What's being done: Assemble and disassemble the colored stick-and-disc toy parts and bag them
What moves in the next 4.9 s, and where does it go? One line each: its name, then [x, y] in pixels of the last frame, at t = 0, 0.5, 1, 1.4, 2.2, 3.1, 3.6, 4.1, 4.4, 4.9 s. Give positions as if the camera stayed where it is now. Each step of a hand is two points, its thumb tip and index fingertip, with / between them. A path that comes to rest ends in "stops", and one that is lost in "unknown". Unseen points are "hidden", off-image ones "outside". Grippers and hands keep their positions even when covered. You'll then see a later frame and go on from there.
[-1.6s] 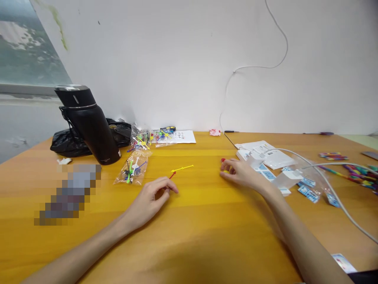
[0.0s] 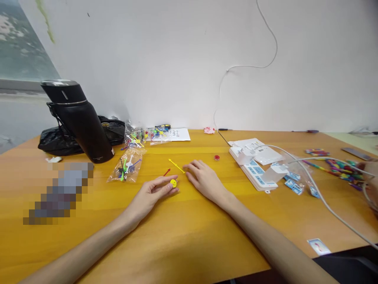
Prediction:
yellow plastic disc: [174, 183] [173, 183] [172, 182] [173, 183] [174, 184] [175, 184] [173, 180] [169, 176] [168, 173] [172, 171]
yellow arrow stick: [177, 166] [186, 171] [184, 171] [178, 179] [176, 184] [174, 186] [172, 180] [169, 177] [168, 174] [173, 171]
left hand: [175, 184]/[178, 176] [175, 185]/[177, 178] [173, 182]/[173, 178] [174, 184]/[174, 181] [174, 185]/[174, 180] [174, 185]/[171, 182] [171, 181]/[170, 178] [167, 178]/[166, 176] [164, 174]/[163, 170] [139, 168]/[130, 147]
right hand: [188, 173]/[185, 172] [189, 175]/[193, 173] [186, 174]/[188, 175] [178, 182]/[175, 181] [176, 186]/[177, 186] [174, 188]/[174, 183] [174, 189]/[174, 179] [174, 191]/[173, 192] [177, 185]/[177, 188] [185, 174]/[185, 178]

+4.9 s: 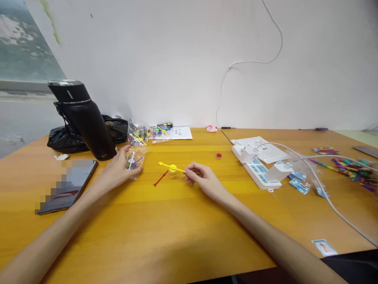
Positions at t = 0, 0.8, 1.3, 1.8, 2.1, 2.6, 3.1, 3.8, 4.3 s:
yellow plastic disc: [172, 168] [175, 170] [168, 179] hidden hidden hidden hidden hidden hidden
yellow arrow stick: [173, 168] [175, 171] [169, 180] [168, 182] hidden hidden hidden hidden hidden
red plastic disc: [219, 155] [219, 155] [219, 155] [219, 155] [219, 155] [219, 155] [201, 168] [174, 186] [176, 184]
clear bag of toy parts: [133, 161] [155, 175] [159, 181] [164, 185] [165, 190] [164, 180] [142, 163] [134, 165] [134, 165]
left hand: [141, 166]/[132, 145] [160, 188]/[162, 158] [164, 187]/[169, 166] [168, 193]/[176, 172] [168, 194]/[176, 173] [168, 188]/[172, 168] [145, 167]/[141, 150] [165, 184]/[166, 184] [166, 186]/[166, 185]
right hand: [185, 171]/[186, 176] [190, 170]/[190, 175] [184, 178]/[181, 179] [182, 184]/[176, 183] [178, 189]/[164, 182] [182, 181]/[178, 181] [214, 159]/[211, 155] [177, 187]/[173, 182] [180, 179]/[177, 181]

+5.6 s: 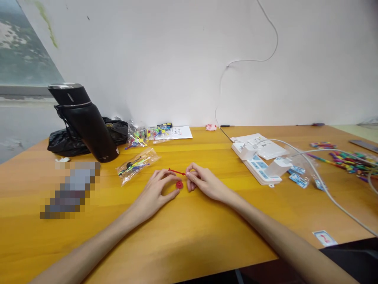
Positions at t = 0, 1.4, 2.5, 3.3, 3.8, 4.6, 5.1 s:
red plastic disc: [179, 185] [175, 183] [180, 175] [181, 175] [180, 171] [190, 161] [185, 171]
red arrow stick: [180, 173] [175, 184] [180, 173] [182, 174] [181, 171] [188, 159] [183, 169]
clear bag of toy parts: [138, 165] [138, 165] [138, 165] [138, 165] [138, 165] [153, 168] [165, 179]
left hand: [180, 190]/[182, 183] [178, 186]/[180, 179] [170, 174]/[175, 175] [173, 176]/[174, 179] [170, 175]/[172, 176] [159, 173]/[156, 155] [168, 187]/[170, 164]
right hand: [186, 173]/[187, 178] [181, 187]/[181, 185] [186, 174]/[186, 180] [187, 173]/[186, 176] [185, 173]/[184, 172] [194, 163]/[192, 161] [191, 175]/[187, 169]

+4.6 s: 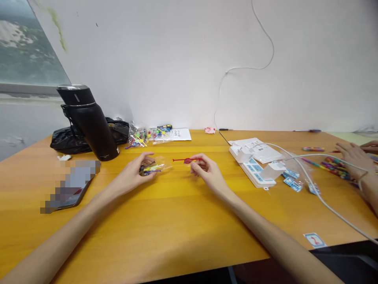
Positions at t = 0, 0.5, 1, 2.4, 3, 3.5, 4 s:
red plastic disc: [188, 161] [182, 170] [173, 180] hidden hidden hidden hidden
red arrow stick: [186, 160] [181, 170] [176, 179] hidden hidden hidden hidden
clear bag of toy parts: [152, 167] [163, 178] [168, 183] [177, 177] [176, 179] stops
left hand: [157, 172]/[156, 155] [166, 186]/[168, 164] [171, 190]/[175, 169] [169, 176]/[174, 173] [168, 176]/[168, 177] [165, 171]/[166, 173] [164, 170]/[166, 159]
right hand: [191, 163]/[190, 162] [188, 175]/[184, 169] [183, 183]/[178, 178] [196, 163]/[194, 163] [192, 167]/[192, 170] [192, 167]/[192, 171] [195, 164]/[194, 161]

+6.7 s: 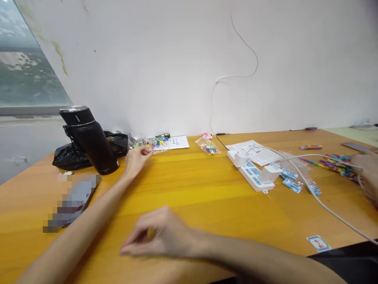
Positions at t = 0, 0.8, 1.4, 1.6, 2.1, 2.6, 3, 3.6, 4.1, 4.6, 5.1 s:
clear bag of toy parts: [139, 144] [143, 156] [170, 179] [167, 177] [170, 179] [170, 180] [170, 177] [169, 172] [168, 171] [151, 168] [149, 152]
left hand: [155, 152]/[153, 155] [145, 163]/[145, 150] [160, 181]/[159, 166] [155, 174]/[158, 169] [156, 175]/[162, 169] [158, 179]/[164, 169] [155, 175]/[159, 168] [150, 170]/[155, 163] [155, 177]/[158, 166] [140, 166]/[141, 158] [133, 163]/[135, 153]

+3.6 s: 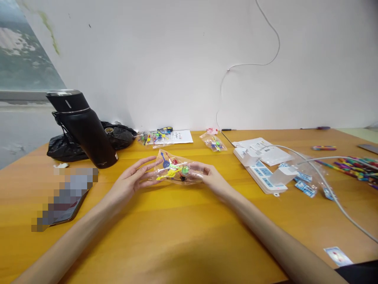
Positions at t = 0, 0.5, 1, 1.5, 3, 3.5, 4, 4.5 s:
clear bag of toy parts: [172, 169] [171, 168] [152, 163] [150, 146] [135, 164] stops
green arrow spinner: hidden hidden [196, 170] hidden [206, 168] [211, 167] [191, 184] [179, 175]
left hand: [151, 165]/[156, 157] [157, 173]/[159, 161] [139, 160]/[142, 151] [132, 157]/[134, 146] [153, 176]/[160, 173] [202, 191]/[214, 188] [194, 191]/[193, 176] [181, 181]/[178, 177]
right hand: [188, 173]/[182, 169] [190, 170]/[186, 166] [197, 167]/[194, 168] [184, 183]/[176, 175] [205, 154]/[202, 157] [215, 148]/[209, 152] [195, 165]/[193, 170] [182, 180]/[183, 166]

